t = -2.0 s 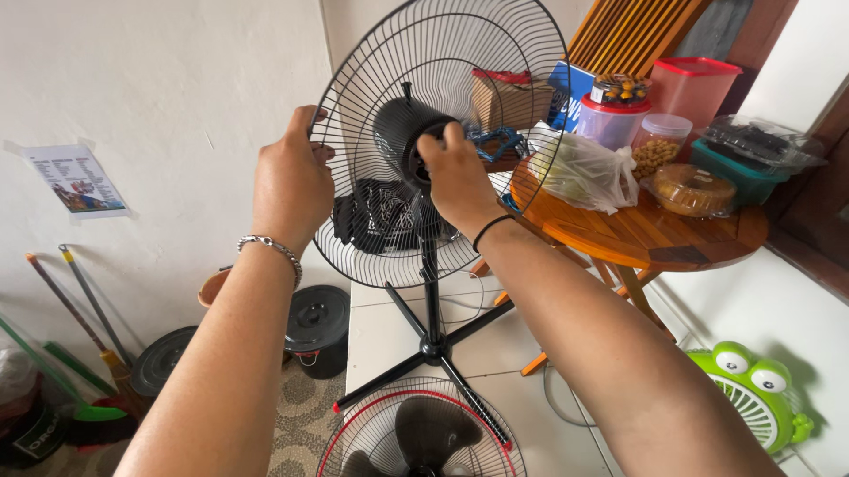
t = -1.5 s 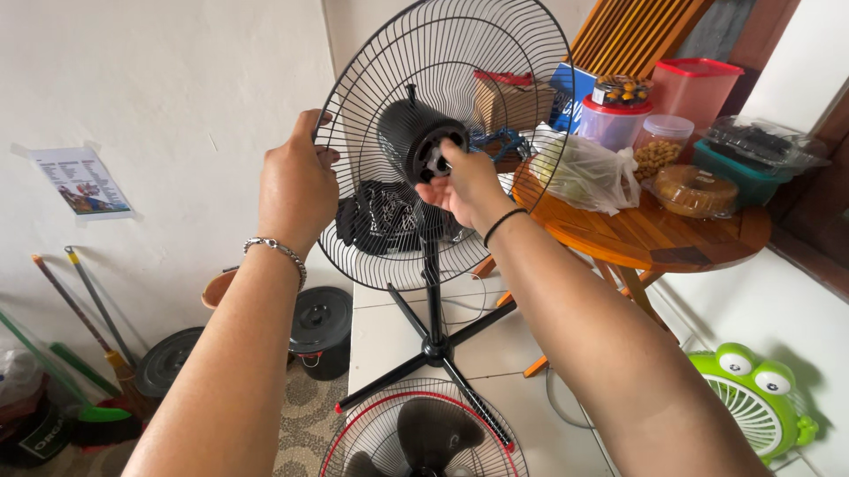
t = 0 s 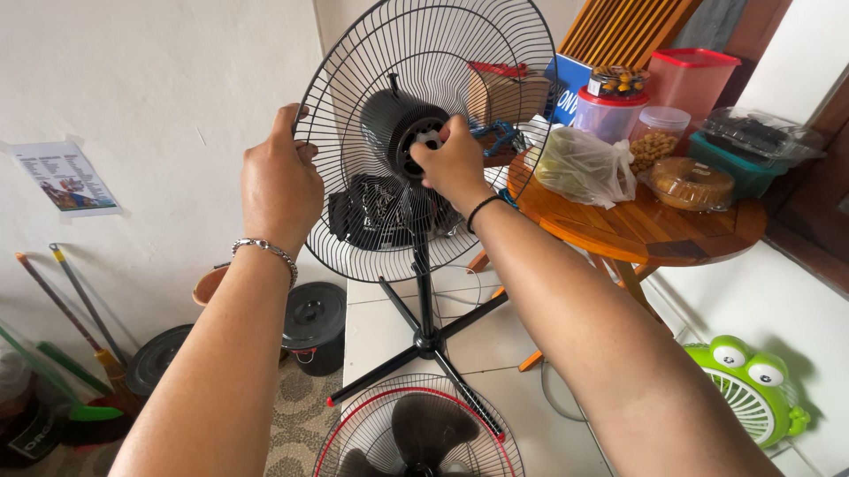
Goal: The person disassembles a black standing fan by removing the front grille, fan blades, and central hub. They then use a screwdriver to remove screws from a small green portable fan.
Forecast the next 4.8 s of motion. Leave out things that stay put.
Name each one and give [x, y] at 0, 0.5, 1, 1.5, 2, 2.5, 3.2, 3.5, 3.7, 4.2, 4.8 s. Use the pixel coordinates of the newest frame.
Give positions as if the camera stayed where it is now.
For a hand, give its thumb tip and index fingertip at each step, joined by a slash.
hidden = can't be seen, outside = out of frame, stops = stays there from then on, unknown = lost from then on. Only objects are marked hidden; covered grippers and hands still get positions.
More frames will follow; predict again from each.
right hand: [416, 148]/[439, 139] [413, 164]/[425, 132] [419, 137]/[436, 136] [436, 129]/[454, 129] [422, 158]/[426, 131] [443, 123]/[452, 132] [430, 129]/[448, 123] [424, 135]/[429, 150] [416, 161]/[426, 136] [445, 119]/[434, 144] [439, 127]/[446, 147]

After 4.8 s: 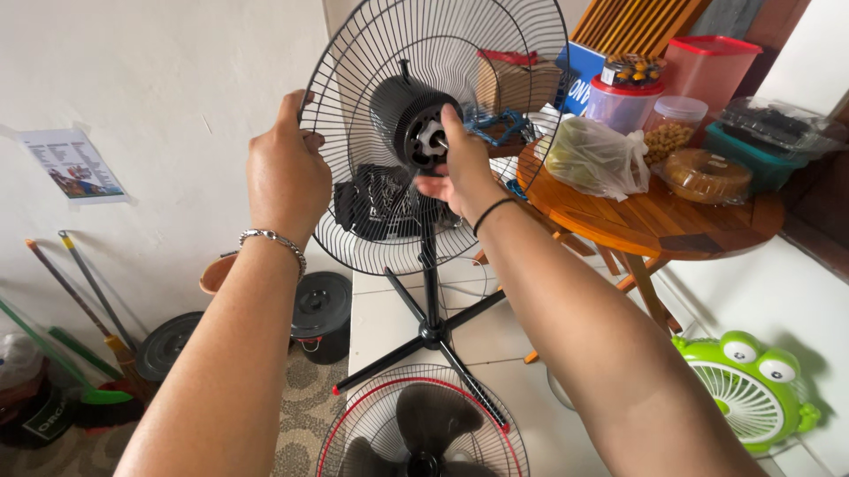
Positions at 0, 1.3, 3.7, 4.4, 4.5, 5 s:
black wire rear fan grille: [431, 130] [433, 130] hidden [423, 133] [425, 129] [443, 159]
white plastic lock nut: [432, 138] [437, 140] [448, 415] stops
right hand: [444, 115]/[451, 135] [504, 112]/[455, 142] [471, 401]/[478, 372] [488, 208]/[482, 201] [491, 210]/[487, 202] [520, 237]/[515, 224]

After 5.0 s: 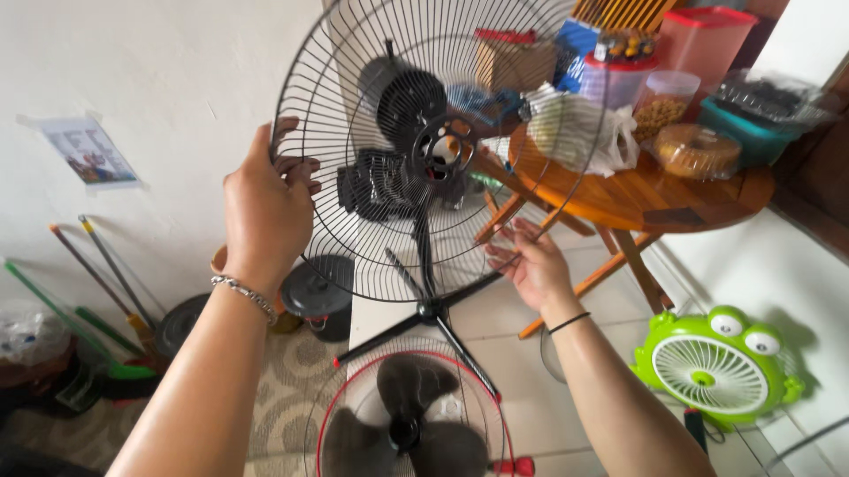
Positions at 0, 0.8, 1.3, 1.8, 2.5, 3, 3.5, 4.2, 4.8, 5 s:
black wire rear fan grille: [442, 148] [388, 394] [398, 416] [393, 413] [400, 408] stops
left hand: [300, 163]/[296, 123] [296, 450]/[285, 444] [306, 458]/[295, 451] [310, 433]/[293, 440] [309, 427]/[295, 430] [308, 422]/[289, 428] [294, 415]/[297, 425] [290, 419]/[296, 423] [290, 417]/[296, 430] [287, 413]/[291, 424]
right hand: [518, 232]/[514, 220] [498, 401]/[493, 400] [490, 411]/[496, 413] [485, 415]/[492, 405] [485, 417]/[495, 403] [485, 412]/[493, 394] [482, 405]/[495, 389] [486, 401]/[500, 376] [485, 406]/[508, 372] [490, 407]/[513, 372]

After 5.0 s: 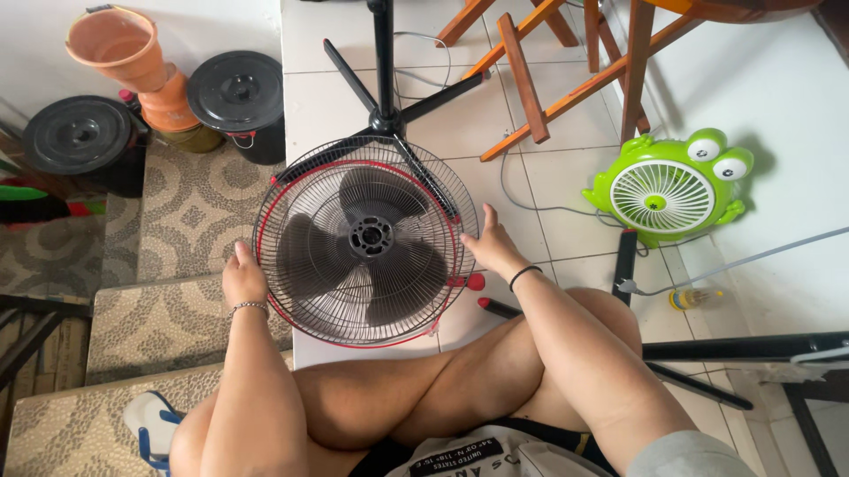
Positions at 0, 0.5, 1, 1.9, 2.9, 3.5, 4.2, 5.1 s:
green frog-shaped portable fan: [666, 189] [666, 189] [666, 189] [666, 189] [666, 189] [666, 189] [652, 176] [574, 189]
black fan stand with cross base: [716, 350] [716, 350] [716, 350] [716, 350] [801, 337] [782, 354] [767, 352] [767, 352]
left hand: [240, 242]/[247, 254] [248, 231]/[243, 232] [326, 242]/[304, 229] [359, 242]/[345, 220] [378, 235]/[371, 210] [380, 240]/[374, 217] stops
right hand: [464, 237]/[490, 203] [534, 251]/[553, 214] [768, 377]/[773, 364] [514, 262]/[510, 245] [624, 338]/[627, 336] [612, 312]/[624, 309] [684, 172]/[734, 137] [600, 175]/[633, 148]

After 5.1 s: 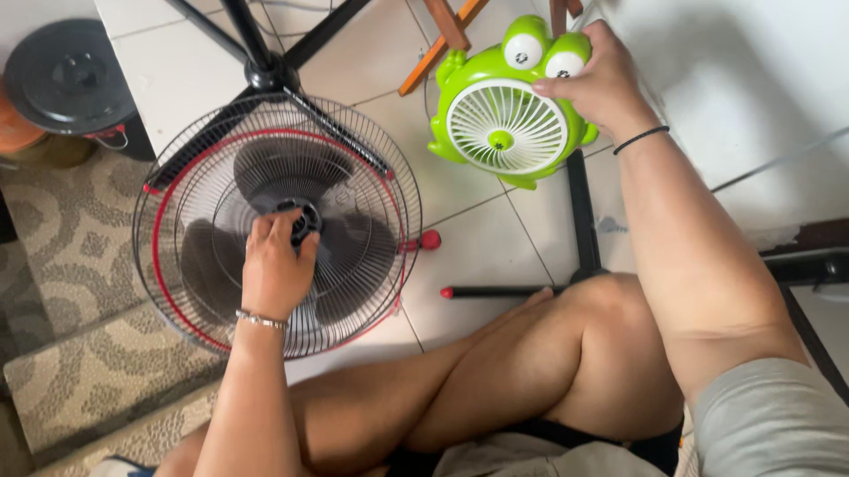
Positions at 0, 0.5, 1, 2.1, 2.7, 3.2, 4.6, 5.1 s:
green frog-shaped portable fan: [511, 113] [488, 173] [472, 178] [465, 162] stops
yellow-handled screwdriver: hidden hidden hidden hidden hidden [680, 415] [522, 124] [521, 128]
left hand: [312, 236]/[295, 209] [308, 241]/[293, 215] [345, 251]/[339, 228] [398, 301]/[374, 248] [389, 295]/[372, 249] [386, 283]/[371, 244] [354, 267]/[335, 230] [364, 266]/[350, 236]
right hand: [537, 86]/[568, 43] [511, 160]/[545, 121] [496, 176]/[516, 125] [439, 251]/[437, 243] [453, 300]/[440, 291] [645, 348]/[644, 339] [514, 108]/[512, 92] [491, 153]/[507, 118]

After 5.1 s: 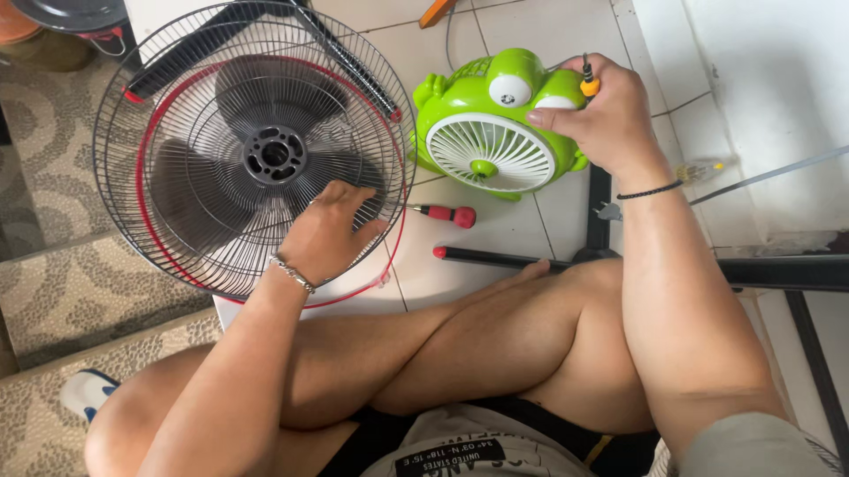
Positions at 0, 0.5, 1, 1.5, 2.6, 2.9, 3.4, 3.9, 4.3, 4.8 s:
green frog-shaped portable fan: [495, 130] [519, 123] [446, 139] [430, 154] [410, 158] [439, 201] [454, 276] [417, 181] [416, 175] [429, 262]
yellow-handled screwdriver: [589, 83] [648, 150] [498, 307] [446, 368] [621, 153] [663, 101] [534, 131] [567, 127] [566, 185] [580, 246]
left hand: [380, 224]/[369, 190] [378, 194]/[379, 182] [318, 162]/[384, 142] [359, 227]/[384, 175] [341, 252]/[358, 168] [338, 276]/[385, 204] [330, 279]/[405, 224] [193, 163]/[317, 139] [301, 180]/[326, 150] [344, 218]/[371, 196]
right hand: [535, 116]/[559, 78] [557, 147]/[597, 108] [439, 267]/[458, 236] [424, 305]/[413, 302] [435, 339]/[440, 321] [629, 84]/[624, 59] [512, 141]/[489, 140] [543, 124]/[533, 119] [540, 192]/[537, 187] [556, 255]/[546, 250]

